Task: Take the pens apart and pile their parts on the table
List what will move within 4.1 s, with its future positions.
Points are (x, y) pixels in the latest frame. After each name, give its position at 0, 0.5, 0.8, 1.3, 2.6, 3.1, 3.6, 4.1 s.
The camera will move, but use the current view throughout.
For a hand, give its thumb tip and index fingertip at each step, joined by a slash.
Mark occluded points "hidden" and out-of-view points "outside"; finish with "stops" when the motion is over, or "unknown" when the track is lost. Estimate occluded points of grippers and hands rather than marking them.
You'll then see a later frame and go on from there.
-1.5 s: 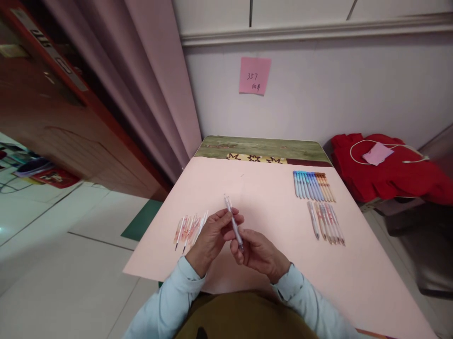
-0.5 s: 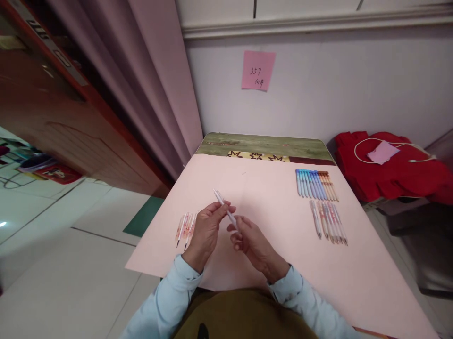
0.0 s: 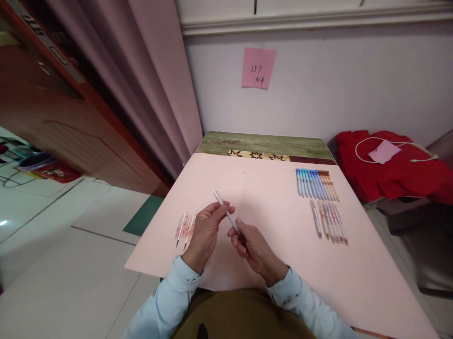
pale lilac pen: (228, 214) (227, 213) (215, 206) (185, 220) hidden hidden hidden hidden
grey-blue pen: (316, 218) (316, 218) (316, 218) (316, 218) (316, 218) (316, 213) (287, 205) (227, 220)
left hand: (227, 206)/(227, 204) (227, 206)/(228, 204) (212, 198)/(212, 196) (190, 222)/(187, 222) (200, 216)/(196, 222) (203, 216)/(200, 223) (216, 213)/(215, 218) (227, 212)/(230, 215)
right hand: (238, 217)/(229, 234) (241, 213)/(229, 234) (234, 225)/(237, 229) (229, 223)/(228, 236) (218, 233)/(217, 226) (314, 219)/(321, 224) (287, 214)/(288, 220) (230, 224)/(221, 238)

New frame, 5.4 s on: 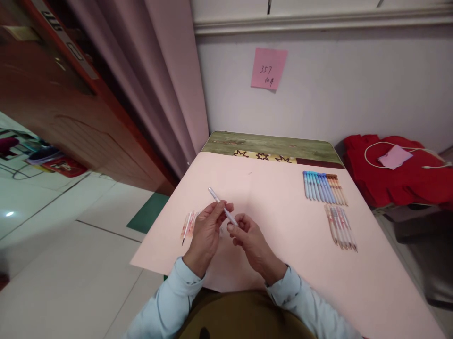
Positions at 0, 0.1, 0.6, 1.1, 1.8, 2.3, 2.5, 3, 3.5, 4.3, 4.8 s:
grey-blue pen: (224, 208) (224, 209) (223, 213) (185, 216) (179, 225) (175, 224) hidden hidden hidden hidden hidden
cream pink pen: (337, 227) (337, 227) (337, 227) (337, 227) (337, 227) (337, 227) (337, 227) (337, 227) (336, 220) (247, 226) (241, 217)
left hand: (225, 204)/(225, 205) (225, 204)/(226, 205) (223, 201)/(224, 201) (192, 216)/(189, 220) (192, 216)/(191, 221) (185, 212)/(181, 221) (191, 216)/(188, 222) (185, 214)/(181, 213) (207, 211)/(205, 209) (248, 220)/(248, 220) (244, 216)/(244, 215)
right hand: (229, 225)/(232, 224) (235, 216)/(229, 224) (231, 217)/(223, 230) (232, 221)/(230, 228) (218, 225)/(217, 227) (218, 231)/(218, 234) (209, 226)/(212, 221) (304, 226)/(306, 228) (331, 228)/(341, 232) (253, 229)/(244, 242) (250, 222)/(243, 234)

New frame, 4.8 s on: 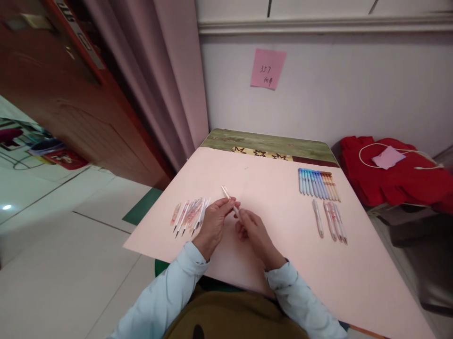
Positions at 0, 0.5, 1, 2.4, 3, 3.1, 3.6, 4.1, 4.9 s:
cream pink pen: (232, 203) (236, 203) (232, 203) (191, 194) hidden hidden hidden hidden hidden
grey-beige pen: (318, 218) (318, 218) (318, 218) (318, 218) (318, 218) (318, 218) (317, 212) (235, 218) (231, 212)
left hand: (235, 201)/(236, 202) (238, 200)/(238, 199) (234, 199)/(233, 198) (202, 193)/(200, 193) (184, 213)/(182, 217) (185, 211)/(181, 216) (181, 202)/(174, 197) (238, 214)/(240, 211) (234, 209)/(235, 208)
right hand: (241, 208)/(234, 221) (244, 206)/(236, 222) (237, 219)/(241, 218) (216, 208)/(215, 213) (254, 216)/(251, 218) (277, 216)/(274, 218) (320, 218)/(324, 224) (241, 219)/(233, 232) (236, 225)/(239, 226)

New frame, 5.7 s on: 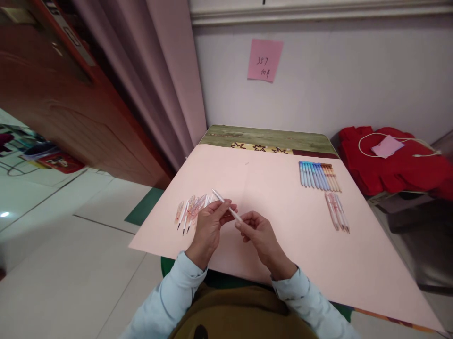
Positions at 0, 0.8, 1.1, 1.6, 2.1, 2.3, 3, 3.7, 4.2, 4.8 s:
grey-beige pen: (229, 208) (197, 197) (193, 199) (185, 195) hidden hidden hidden hidden hidden hidden
pink patterned pen: (332, 211) (332, 211) (332, 211) (332, 211) (332, 211) (332, 205) (278, 212) (235, 211) (233, 207) (231, 208)
left hand: (231, 202)/(231, 203) (201, 191)/(199, 191) (198, 192)/(197, 192) (201, 196)/(198, 196) (203, 207)/(198, 208) (204, 206)/(199, 209) (249, 215)/(251, 212) (238, 205)/(239, 206) (235, 200)/(235, 201) (231, 199)/(232, 200)
right hand: (235, 223)/(241, 223) (232, 221)/(236, 227) (227, 206)/(227, 212) (218, 218)/(219, 221) (277, 201)/(275, 203) (328, 211)/(334, 214) (281, 216)/(282, 220) (241, 225)/(240, 231) (242, 215)/(238, 219) (237, 224)/(241, 225)

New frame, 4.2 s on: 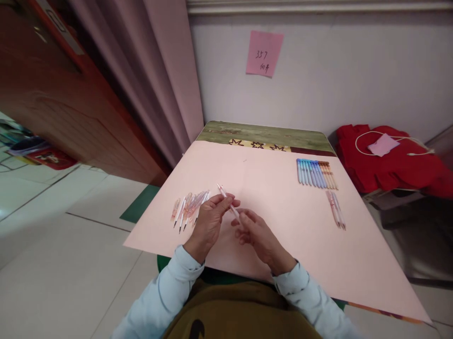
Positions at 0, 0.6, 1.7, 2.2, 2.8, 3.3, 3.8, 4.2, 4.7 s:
pink patterned pen: (231, 205) (228, 206) (184, 201) (187, 206) hidden hidden hidden hidden hidden
light pink patterned pen: (334, 210) (334, 210) (334, 210) (334, 210) (334, 210) (331, 205) (329, 201) (249, 209) (224, 208)
left hand: (232, 198)/(233, 199) (228, 197)/(229, 198) (195, 199)/(190, 203) (201, 206)/(197, 209) (198, 200)/(195, 208) (206, 207)/(204, 212) (207, 204)/(203, 212) (236, 206)/(240, 205) (225, 199)/(227, 200)
right hand: (240, 213)/(235, 217) (234, 223)/(239, 223) (237, 211)/(236, 213) (225, 212)/(225, 216) (224, 217)/(225, 215) (306, 200)/(314, 199) (334, 207)/(339, 210) (253, 209)/(252, 216) (232, 223)/(228, 229)

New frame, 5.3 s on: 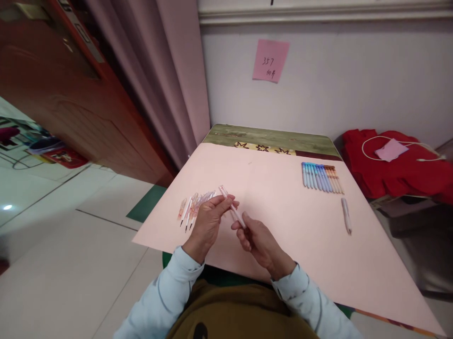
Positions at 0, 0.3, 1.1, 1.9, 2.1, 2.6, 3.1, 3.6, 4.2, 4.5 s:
light pink patterned pen: (233, 207) (232, 207) (202, 197) hidden hidden hidden hidden hidden hidden hidden
grey-white pen: (347, 216) (347, 216) (347, 216) (347, 216) (347, 216) (347, 216) (314, 204) (233, 211) (225, 202) (225, 201)
left hand: (232, 199)/(234, 199) (230, 198)/(232, 199) (209, 196)/(205, 199) (214, 195)/(214, 208) (211, 195)/(207, 209) (208, 201)/(204, 211) (218, 203)/(217, 210) (231, 203)/(235, 203) (227, 198)/(229, 200) (227, 198)/(230, 200)
right hand: (243, 211)/(234, 226) (243, 211)/(233, 227) (237, 212)/(237, 218) (226, 214)/(226, 219) (230, 207)/(230, 210) (312, 202)/(317, 201) (312, 208)/(310, 212) (239, 213)/(229, 226) (235, 209)/(230, 224) (236, 208)/(230, 221)

